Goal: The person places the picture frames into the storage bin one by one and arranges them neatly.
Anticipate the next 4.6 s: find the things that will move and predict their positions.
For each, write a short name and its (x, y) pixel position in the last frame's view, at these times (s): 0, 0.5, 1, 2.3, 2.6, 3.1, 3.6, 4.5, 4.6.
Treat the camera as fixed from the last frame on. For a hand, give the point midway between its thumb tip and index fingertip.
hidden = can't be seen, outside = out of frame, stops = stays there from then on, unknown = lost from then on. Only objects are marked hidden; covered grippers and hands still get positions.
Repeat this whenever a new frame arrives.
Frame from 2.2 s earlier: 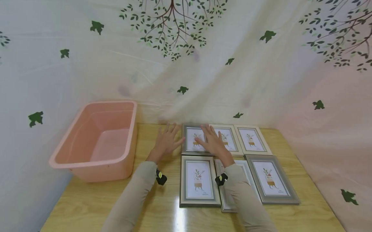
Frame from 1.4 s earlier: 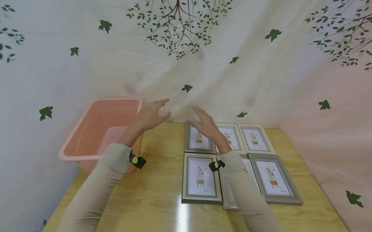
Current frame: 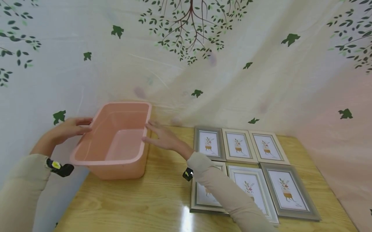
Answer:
pink plastic storage bin: (117, 139) (130, 141) (149, 143) (163, 142) stops
left hand: (94, 124) (107, 127) (126, 129) (141, 124) stops
right hand: (145, 130) (158, 133) (178, 136) (192, 137) (193, 137) (217, 126) (266, 124) (283, 141) (282, 141)

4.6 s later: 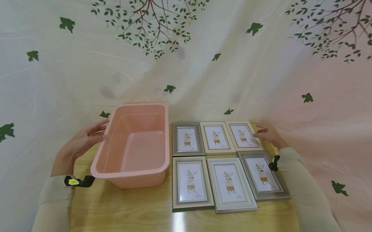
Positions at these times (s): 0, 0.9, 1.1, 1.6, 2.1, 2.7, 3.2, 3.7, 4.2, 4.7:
cream picture frame: (244, 136) (244, 136) (244, 136) (242, 135) (243, 134) (244, 131) (242, 130) (242, 130) (242, 129) (244, 128)
right hand: (255, 130) (252, 133) (252, 133) (253, 133) (254, 130) (253, 122) (251, 120) (252, 120) (252, 119) (255, 117)

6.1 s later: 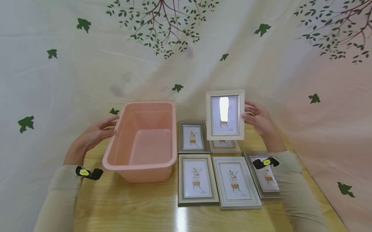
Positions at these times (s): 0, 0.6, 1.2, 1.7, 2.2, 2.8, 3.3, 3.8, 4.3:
cream picture frame: (225, 115) (198, 105) (178, 96) (161, 94) (149, 98) (148, 104) (147, 108) (146, 110) (146, 112)
right hand: (242, 108) (217, 97) (199, 88) (181, 87) (168, 90) (164, 96) (159, 99) (158, 101) (158, 104)

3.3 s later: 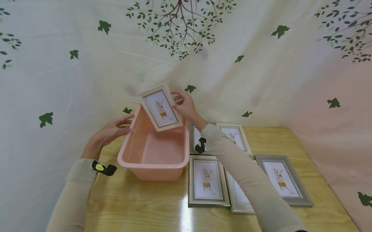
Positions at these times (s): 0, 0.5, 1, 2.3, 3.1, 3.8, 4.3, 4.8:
cream picture frame: (160, 108) (159, 110) (160, 112) (162, 118) stops
right hand: (172, 99) (171, 101) (172, 104) (170, 103) (177, 105) stops

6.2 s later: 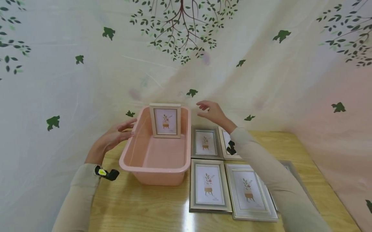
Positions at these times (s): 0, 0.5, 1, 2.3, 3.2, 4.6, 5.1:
cream picture frame: (227, 140) (227, 140) (227, 140) (227, 140) (227, 140) (235, 140) (235, 139)
right hand: (198, 109) (225, 120) (244, 128) (244, 137) (244, 138) (246, 136) (246, 135)

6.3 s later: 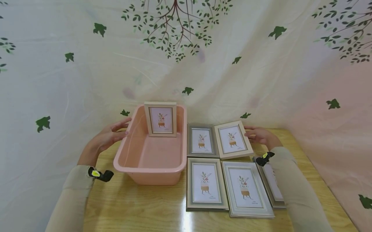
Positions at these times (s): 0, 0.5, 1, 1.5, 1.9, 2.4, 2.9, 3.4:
cream picture frame: (232, 139) (233, 137) (234, 133) (233, 128) (231, 123) (227, 118) (218, 111) (209, 104)
right hand: (244, 131) (245, 127) (247, 123) (249, 120) (247, 115) (244, 109) (236, 101) (228, 94)

